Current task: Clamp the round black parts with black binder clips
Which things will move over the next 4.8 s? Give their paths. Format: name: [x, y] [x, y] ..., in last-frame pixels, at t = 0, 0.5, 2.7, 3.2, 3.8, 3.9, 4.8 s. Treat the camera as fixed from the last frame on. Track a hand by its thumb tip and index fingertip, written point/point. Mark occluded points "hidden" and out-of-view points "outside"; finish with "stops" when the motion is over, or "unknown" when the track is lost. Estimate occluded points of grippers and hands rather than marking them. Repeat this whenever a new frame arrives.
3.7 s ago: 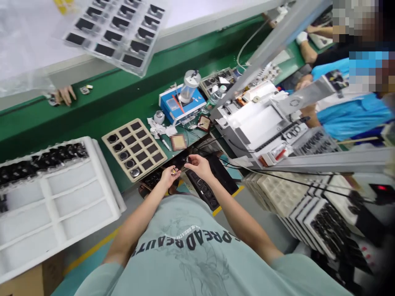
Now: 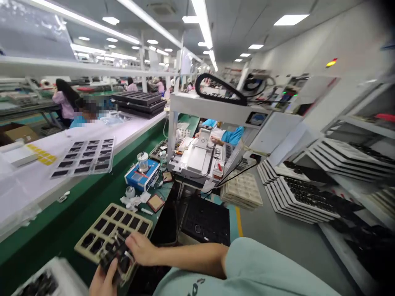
round black parts with binder clips: [116, 255] [122, 257] outside [138, 284] hidden hidden hidden
round black part: hidden hidden hidden hidden [180, 219] [180, 218] [126, 241]
round black part: hidden hidden hidden hidden [167, 236] [167, 234] outside
right hand: [128, 236]/[131, 244] [133, 256]/[136, 254] unknown

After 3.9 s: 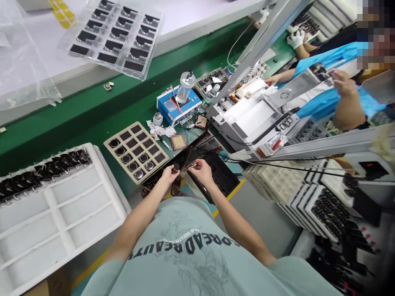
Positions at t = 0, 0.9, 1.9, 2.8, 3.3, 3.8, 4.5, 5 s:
round black part: [193, 165] [139, 158] stops
round black part: [175, 170] [147, 201] [143, 179] hidden hidden hidden [132, 148] [132, 148]
round black parts with binder clips: outside outside outside outside outside [33, 241] [121, 201] [119, 206]
left hand: [175, 166]/[174, 165] [137, 205]/[137, 201] [127, 192]/[125, 187] [8, 232]/[7, 227] [8, 226]/[8, 226] [32, 235]/[44, 230] [124, 198]/[123, 188] [129, 198]/[126, 194]
right hand: [189, 168]/[193, 161] [138, 161]/[142, 156] [130, 174]/[130, 174] [124, 172]/[120, 173] unknown

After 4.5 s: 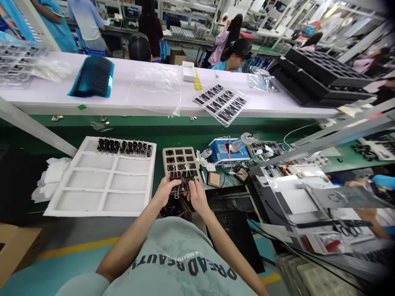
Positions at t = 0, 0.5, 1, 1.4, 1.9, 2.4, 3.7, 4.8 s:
round black parts with binder clips: [181, 183] [177, 185] [179, 199] [180, 192] [195, 200] [193, 205] hidden hidden
round black part: hidden hidden hidden hidden hidden hidden [224, 187] [179, 153]
round black part: hidden hidden hidden hidden hidden hidden [206, 198] [150, 197]
left hand: [182, 182]/[182, 176] [184, 184]/[178, 182] [183, 192]/[177, 192] [181, 197]/[178, 189] [189, 210]/[188, 197] [187, 216]/[185, 204] [205, 193]/[206, 194] [148, 193]/[152, 192]
right hand: [190, 180]/[188, 187] [184, 203]/[185, 199] [175, 216]/[182, 227] [190, 189]/[186, 188] [195, 192]/[191, 189] [195, 196]/[193, 198] [222, 188]/[222, 186] [178, 154]/[182, 155]

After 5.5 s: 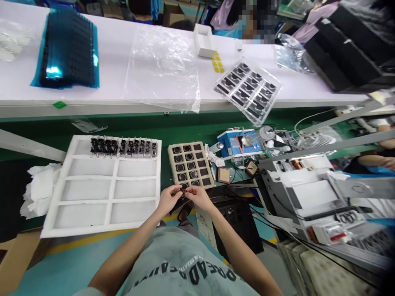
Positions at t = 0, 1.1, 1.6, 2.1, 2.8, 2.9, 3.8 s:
round black part: [184, 190] [206, 187] hidden hidden [207, 178] stops
round black parts with binder clips: [149, 148] [144, 152] [150, 156] [178, 184] [197, 188] [195, 197] [200, 201]
left hand: [181, 191]/[182, 186] [155, 154]/[150, 151] [160, 162]/[158, 164] unknown
right hand: [185, 193]/[184, 194] [210, 197]/[206, 191] unknown

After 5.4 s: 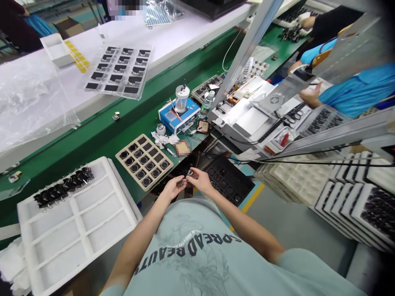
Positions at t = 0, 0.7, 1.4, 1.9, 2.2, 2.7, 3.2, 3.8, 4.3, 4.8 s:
round black part: [191, 173] [192, 162] [173, 162] [162, 163] stops
round black part: [181, 183] [179, 177] [152, 203] [146, 199] [146, 189] [154, 159] stops
round black parts with binder clips: [78, 179] [78, 179] [78, 179] [78, 179] [78, 179] [78, 179] [78, 179] [75, 185] [130, 192] [128, 194]
left hand: [181, 176]/[182, 176] [177, 173]/[179, 173] [157, 202]/[155, 197] [149, 198]/[146, 196] [148, 189]/[145, 187] [148, 185]/[146, 186] [115, 196]/[109, 193] [86, 180]/[85, 183] [118, 196]/[121, 195] [129, 195]/[124, 192]
right hand: [187, 177]/[187, 169] [191, 166]/[189, 158] unknown

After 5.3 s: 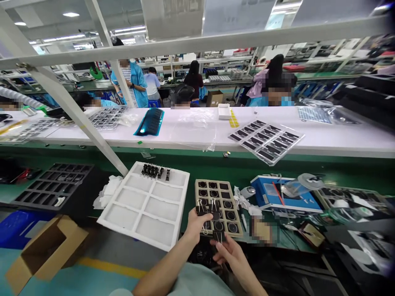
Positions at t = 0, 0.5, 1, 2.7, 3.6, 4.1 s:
round black parts with binder clips: [211, 219] [214, 225] [215, 232] hidden hidden hidden
round black part: hidden hidden hidden [284, 267] [240, 210] [229, 192]
round black part: hidden hidden hidden [256, 253] [218, 248] [186, 242]
left hand: [214, 216]/[208, 211] [220, 224]/[215, 219] [217, 239]/[210, 227] [257, 247]/[262, 252] [223, 245]/[222, 242] [192, 242]/[191, 238]
right hand: [216, 240]/[214, 237] [208, 243]/[210, 262] [227, 230]/[220, 229] [278, 268]/[279, 267] [242, 210]/[238, 209] [231, 193]/[227, 191]

